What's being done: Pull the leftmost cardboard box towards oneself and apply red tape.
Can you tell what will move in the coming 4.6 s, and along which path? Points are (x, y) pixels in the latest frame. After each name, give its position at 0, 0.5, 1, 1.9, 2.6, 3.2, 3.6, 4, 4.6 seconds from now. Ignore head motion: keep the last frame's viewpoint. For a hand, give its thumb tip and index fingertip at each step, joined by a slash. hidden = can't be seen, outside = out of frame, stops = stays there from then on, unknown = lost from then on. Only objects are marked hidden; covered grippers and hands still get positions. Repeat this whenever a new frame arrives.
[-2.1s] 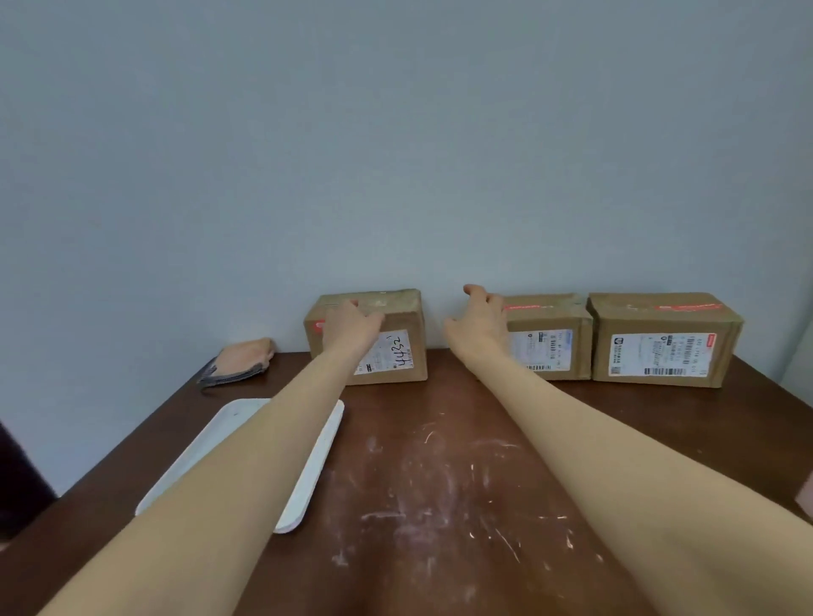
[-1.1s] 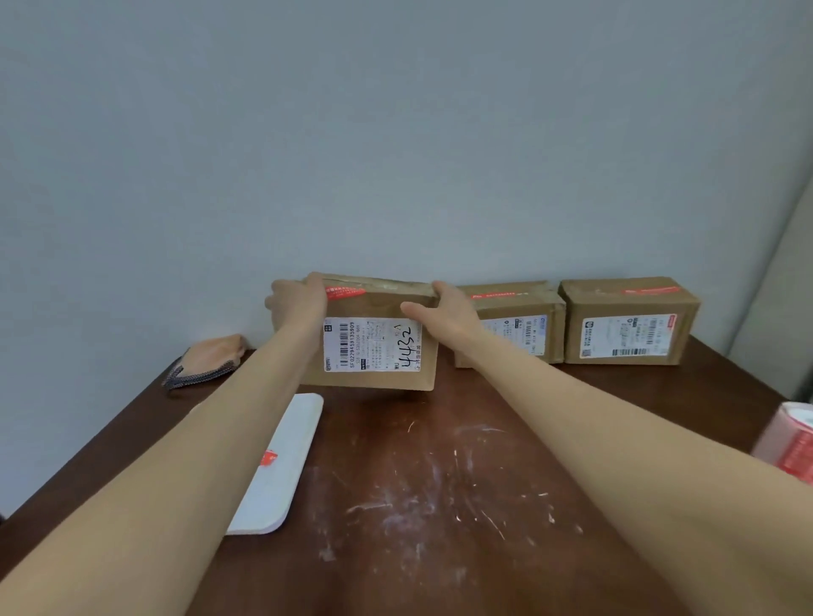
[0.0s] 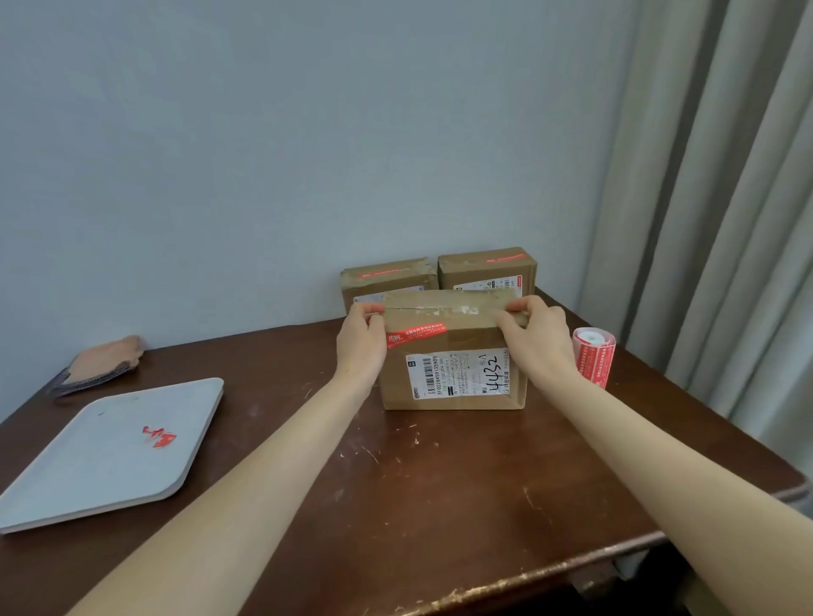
left hand: (371, 313)/(382, 303) (373, 331)/(382, 315) (383, 339)/(380, 332) (387, 340)/(386, 345) (390, 340)/(386, 348) (386, 338)/(387, 342) (395, 329)/(376, 327) (391, 331)/(392, 334) (397, 333)/(393, 336)
right hand: (500, 306)/(505, 302) (444, 342)/(446, 299) (447, 337)/(446, 305) stops

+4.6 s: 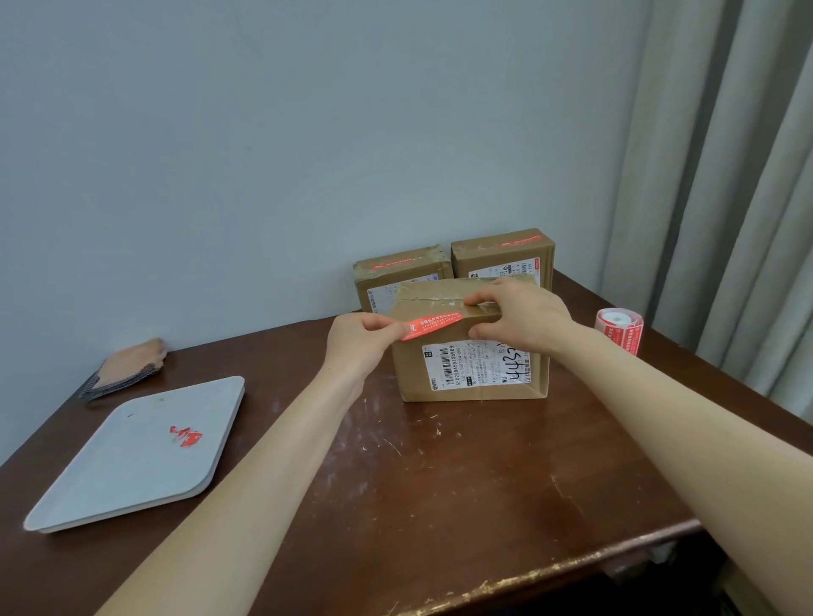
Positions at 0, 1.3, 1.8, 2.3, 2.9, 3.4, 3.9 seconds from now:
red tape strip: (432, 325) (427, 320) (415, 280) (457, 247) (445, 271) (436, 291) (434, 297)
left hand: (413, 324)/(409, 327) (406, 323)/(402, 322) (392, 285)/(388, 291) (431, 243)/(430, 249) (425, 270)/(418, 271) (418, 282)/(410, 289) (415, 291)/(408, 301)
right hand: (465, 327)/(462, 295) (465, 326)/(463, 294) (472, 289)/(472, 258) (477, 233)/(481, 245) (462, 265)/(470, 270) (450, 280)/(462, 289) (447, 285)/(462, 291)

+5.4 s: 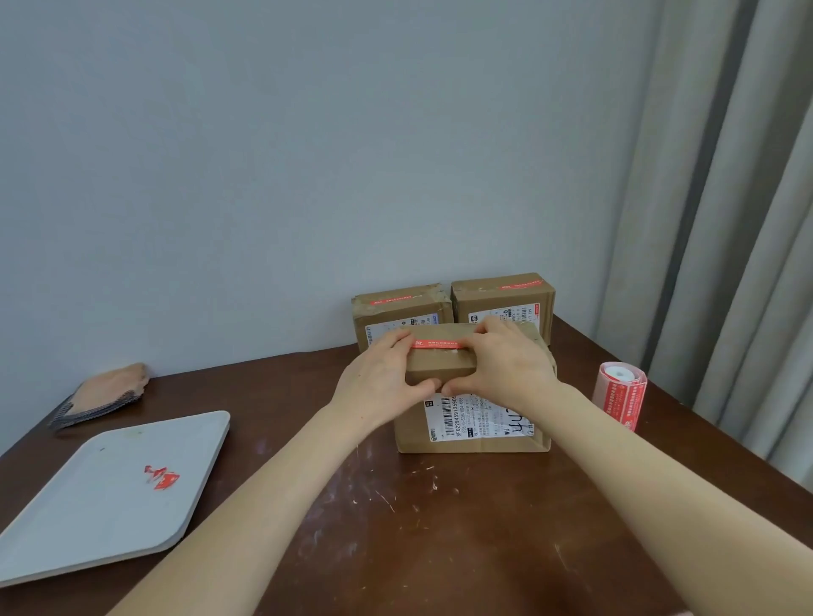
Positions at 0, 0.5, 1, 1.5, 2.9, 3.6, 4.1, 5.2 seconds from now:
left hand: (438, 373)/(415, 322) (441, 385)/(438, 331) (436, 386)/(410, 330) (437, 388)/(433, 335) (439, 381)/(414, 324) (433, 378)/(409, 331) (438, 382)/(415, 327) (429, 379)/(416, 331)
right hand: (435, 388)/(457, 345) (435, 386)/(438, 336) (445, 386)/(461, 342) (431, 385)/(426, 333) (439, 389)/(457, 328) (451, 384)/(468, 347) (441, 388)/(459, 333) (449, 382)/(461, 343)

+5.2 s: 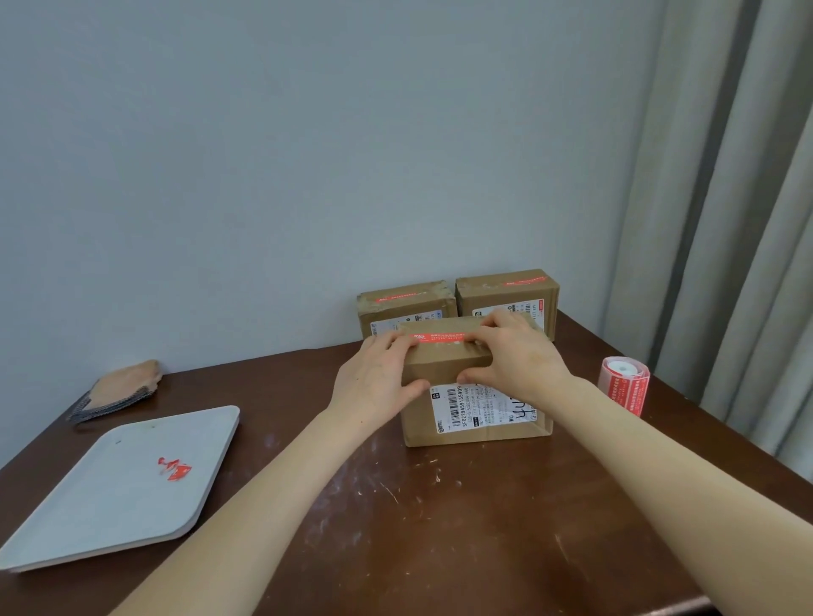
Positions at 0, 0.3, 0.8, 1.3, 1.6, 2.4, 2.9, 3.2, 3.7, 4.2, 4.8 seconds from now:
cardboard box marked 4432: (475, 384) (475, 384) (475, 384) (475, 384) (477, 383) (475, 375) (462, 326) (465, 336) (465, 373) (457, 380) (455, 375)
red tape strip: hidden hidden hidden hidden hidden hidden hidden (462, 361) (455, 339) (449, 341) (445, 335)
left hand: (432, 373)/(419, 327) (431, 375)/(410, 326) (438, 381)/(415, 322) (428, 376)/(417, 328) (425, 377)/(415, 327) (419, 402)/(409, 378) (392, 311)/(388, 288) (395, 311)/(393, 292) (400, 314)/(397, 329) (427, 333)/(387, 318) (416, 340)/(382, 313)
right hand: (452, 376)/(464, 338) (453, 377)/(463, 324) (446, 379)/(461, 330) (452, 375)/(458, 335) (453, 375)/(461, 337) (510, 376)/(550, 344) (508, 287)/(527, 266) (518, 301)/(525, 279) (491, 320)/(509, 292) (481, 319)/(496, 319) (469, 341)/(496, 319)

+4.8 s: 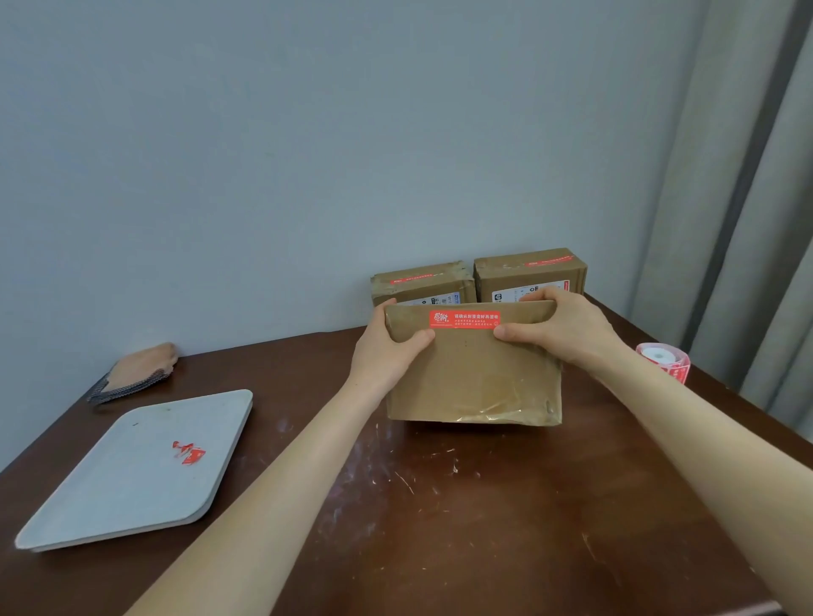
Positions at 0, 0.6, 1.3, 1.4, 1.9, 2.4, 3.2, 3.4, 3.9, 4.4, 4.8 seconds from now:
left hand: (433, 324)/(396, 296) (434, 315)/(394, 289) (431, 317)/(429, 312) (431, 312)/(426, 307) (432, 307)/(427, 303) (429, 302)/(426, 306) (429, 302)/(427, 312) (428, 302)/(427, 315) (431, 307)/(432, 322) (434, 310)/(433, 325) (432, 314)/(427, 329)

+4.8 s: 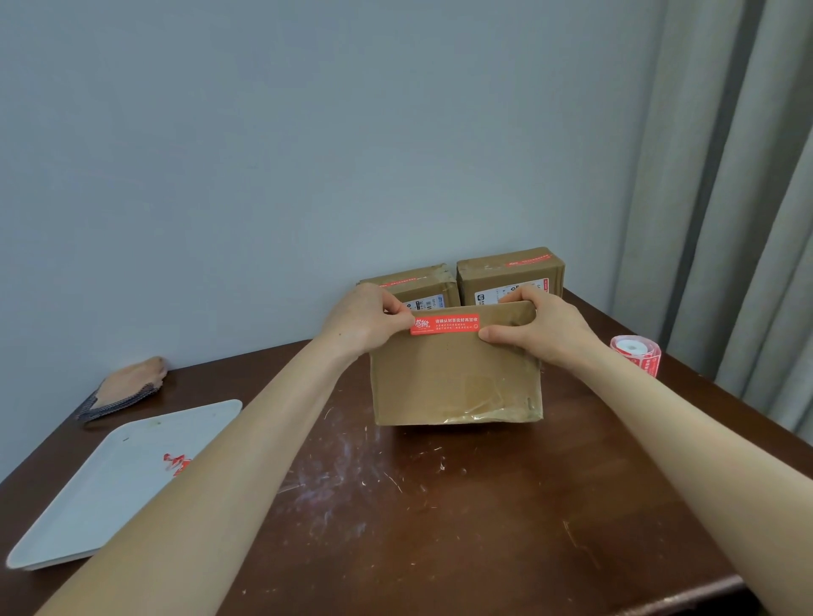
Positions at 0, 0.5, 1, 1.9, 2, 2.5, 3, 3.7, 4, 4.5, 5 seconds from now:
cardboard box marked 4432: (456, 365) (457, 367) (456, 369) (466, 380) stops
red tape strip: (445, 324) (445, 327) (445, 329) (426, 307) (432, 298) (456, 294) (442, 329) (448, 334) (449, 335) (450, 331) (446, 337)
left hand: (413, 317)/(408, 331) (413, 320)/(410, 328) (414, 324)/(410, 333) (390, 314)/(390, 326) (395, 299)/(396, 307) (432, 290)/(428, 288) (420, 322)/(421, 327) (420, 323)/(424, 330) (417, 326)/(418, 324) (446, 333)/(440, 314) (454, 364)/(438, 318)
right hand: (477, 327)/(500, 306) (478, 331)/(501, 306) (479, 333)/(500, 306) (500, 321)/(506, 305) (509, 263)/(512, 272) (476, 285)/(484, 287) (466, 321)/(472, 327) (467, 325)/(471, 328) (466, 328)/(475, 327) (467, 322)/(445, 316) (453, 337)/(439, 326)

